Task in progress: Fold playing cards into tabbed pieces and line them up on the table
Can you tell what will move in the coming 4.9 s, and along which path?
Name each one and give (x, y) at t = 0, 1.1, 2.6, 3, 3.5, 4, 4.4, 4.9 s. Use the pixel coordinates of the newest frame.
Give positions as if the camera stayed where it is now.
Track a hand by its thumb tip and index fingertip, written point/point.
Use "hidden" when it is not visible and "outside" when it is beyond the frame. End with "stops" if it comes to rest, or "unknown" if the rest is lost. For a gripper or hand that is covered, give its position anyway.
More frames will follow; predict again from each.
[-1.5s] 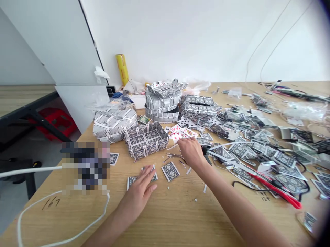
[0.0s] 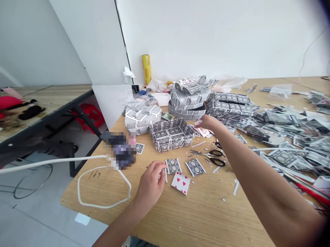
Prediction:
red hearts number card: (181, 183) (181, 183) (181, 183) (187, 189) (202, 196) hidden hidden hidden
diamonds face card: (199, 123) (193, 205) (203, 208) (202, 216) (201, 197) (200, 203) (200, 203) (198, 201)
left hand: (163, 171)/(169, 168) (188, 211)/(190, 203) (204, 228)/(204, 227) (197, 235)/(202, 223) (200, 219)/(207, 210) (201, 227)/(206, 222) (202, 220)/(205, 218) (197, 214)/(200, 205)
right hand: (194, 125)/(200, 119) (201, 216)/(191, 199) (215, 225)/(211, 223) (190, 183)/(192, 186) (210, 206)/(210, 206) (210, 202)/(205, 195) (207, 204)/(206, 198) (209, 210)/(202, 202)

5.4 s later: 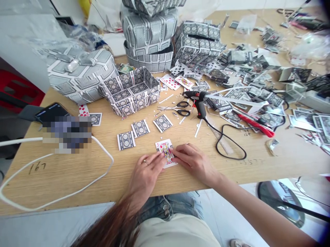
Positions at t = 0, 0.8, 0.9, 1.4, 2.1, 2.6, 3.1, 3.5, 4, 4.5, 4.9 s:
red hearts number card: hidden hidden hidden (172, 154) (165, 152) (166, 152) (166, 152) (165, 150) (165, 154) (169, 151) (166, 153)
left hand: (163, 166)/(167, 159) (164, 170)/(165, 165) (164, 169)/(166, 164) (166, 169)/(166, 165) (164, 163)/(165, 164) (161, 159)/(157, 158) (161, 159)/(160, 155) (162, 154)/(157, 141) (162, 152)/(159, 149) (164, 151)/(157, 143) (161, 165)/(166, 162)
right hand: (175, 160)/(170, 152) (182, 168)/(175, 163) (182, 170)/(176, 165) (179, 169)/(175, 160) (177, 163)/(173, 163) (175, 158)/(179, 154) (170, 146)/(169, 140) (172, 146)/(176, 143) (176, 146)/(175, 153) (181, 155)/(171, 154) (175, 163)/(168, 157)

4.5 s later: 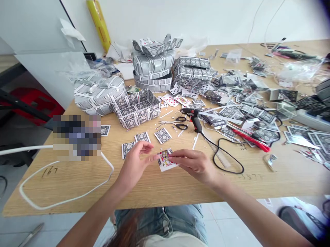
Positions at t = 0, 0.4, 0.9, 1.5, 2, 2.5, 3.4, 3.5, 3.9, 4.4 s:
red hearts number card: (166, 160) (165, 163) (164, 160) (164, 160) (163, 159) (155, 150) (144, 143) (146, 144) (149, 143) (153, 141)
diamonds face card: (167, 160) (165, 163) (164, 160) (164, 160) (163, 159) (155, 150) (145, 143) (146, 144) (151, 142) (154, 142)
left hand: (162, 160)/(156, 153) (160, 175)/(165, 172) (161, 168)/(161, 170) (161, 164)/(154, 159) (161, 163)/(156, 152) (146, 135)/(167, 149) (139, 131)/(157, 137) (140, 131)/(159, 142) (147, 134)/(158, 150) (151, 139)/(154, 133)
right hand: (177, 164)/(168, 163) (173, 173)/(167, 167) (172, 168)/(171, 171) (171, 165)/(178, 160) (168, 167)/(168, 150) (157, 163)/(157, 141) (146, 141)/(140, 133) (150, 140)/(143, 136) (156, 140)/(152, 137) (158, 135)/(157, 135)

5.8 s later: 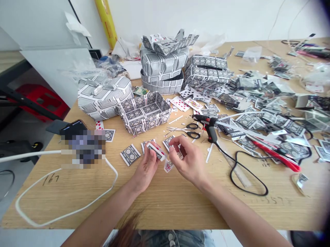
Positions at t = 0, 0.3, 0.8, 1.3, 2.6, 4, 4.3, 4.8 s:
red hearts number card: (155, 151) (158, 153) (165, 154) (159, 155) (147, 151) (151, 164) stops
diamonds face card: (170, 163) (175, 162) (174, 157) (179, 157) (163, 157) (153, 164) stops
left hand: (153, 149)/(158, 148) (157, 149)/(161, 147) (165, 157)/(167, 144) (172, 172)/(159, 138) (157, 150)/(154, 135) (171, 169)/(167, 170) (169, 169)/(163, 172) (161, 170)/(167, 168)
right hand: (172, 148)/(171, 147) (174, 146)/(174, 148) (172, 143)/(176, 146) (169, 154)/(176, 152) (161, 171)/(164, 142) (163, 165)/(154, 161) (163, 168)/(155, 165) (159, 170)/(154, 168)

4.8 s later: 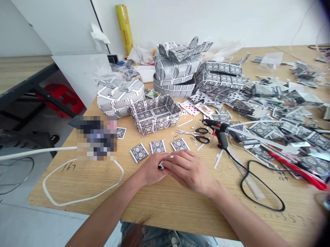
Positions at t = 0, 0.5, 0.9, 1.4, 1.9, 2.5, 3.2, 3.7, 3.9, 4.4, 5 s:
red hearts number card: (161, 165) (163, 165) (165, 163) (164, 160) (163, 161) (163, 161) (161, 164) (163, 166) (163, 166) (167, 164) (165, 158)
diamonds face card: (162, 165) (163, 165) (165, 163) (164, 160) (163, 161) (163, 161) (161, 164) (163, 166) (163, 166) (167, 164) (165, 158)
left hand: (168, 170)/(175, 169) (172, 167)/(179, 161) (173, 162)/(179, 155) (171, 159)/(174, 155) (170, 160)/(175, 155) (170, 160)/(176, 154) (169, 165)/(177, 160) (171, 167)/(178, 163) (168, 167)/(180, 162) (176, 165)/(181, 160) (172, 157)/(174, 149)
right hand: (167, 169)/(163, 166) (169, 169)/(165, 164) (181, 163)/(171, 159) (181, 163)/(170, 157) (178, 164)/(167, 158) (177, 166)/(167, 160) (172, 170)/(162, 165) (173, 171)/(165, 168) (172, 172)/(162, 168) (178, 165)/(174, 163) (177, 159)/(168, 153)

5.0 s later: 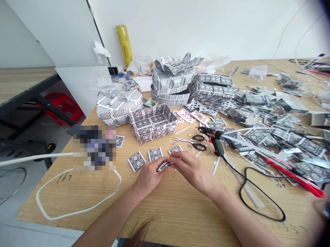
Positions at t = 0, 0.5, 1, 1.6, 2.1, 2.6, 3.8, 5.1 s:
red hearts number card: (163, 166) (161, 165) (168, 159) (172, 162) (172, 155) (181, 140) (162, 146) (163, 146)
diamonds face card: (163, 166) (161, 165) (168, 159) (172, 162) (172, 155) (181, 140) (162, 146) (163, 146)
left hand: (169, 166)/(172, 157) (172, 168)/(175, 162) (168, 160)/(169, 155) (169, 161)/(171, 159) (168, 160)/(162, 148) (168, 165)/(170, 164) (158, 163)/(167, 152) (158, 164)/(169, 156)
right hand: (174, 167)/(165, 161) (171, 168)/(168, 162) (174, 156)/(173, 155) (171, 160)/(179, 168) (176, 150)/(179, 160) (185, 138)/(190, 148) (184, 141)/(182, 143) (177, 117)/(180, 113)

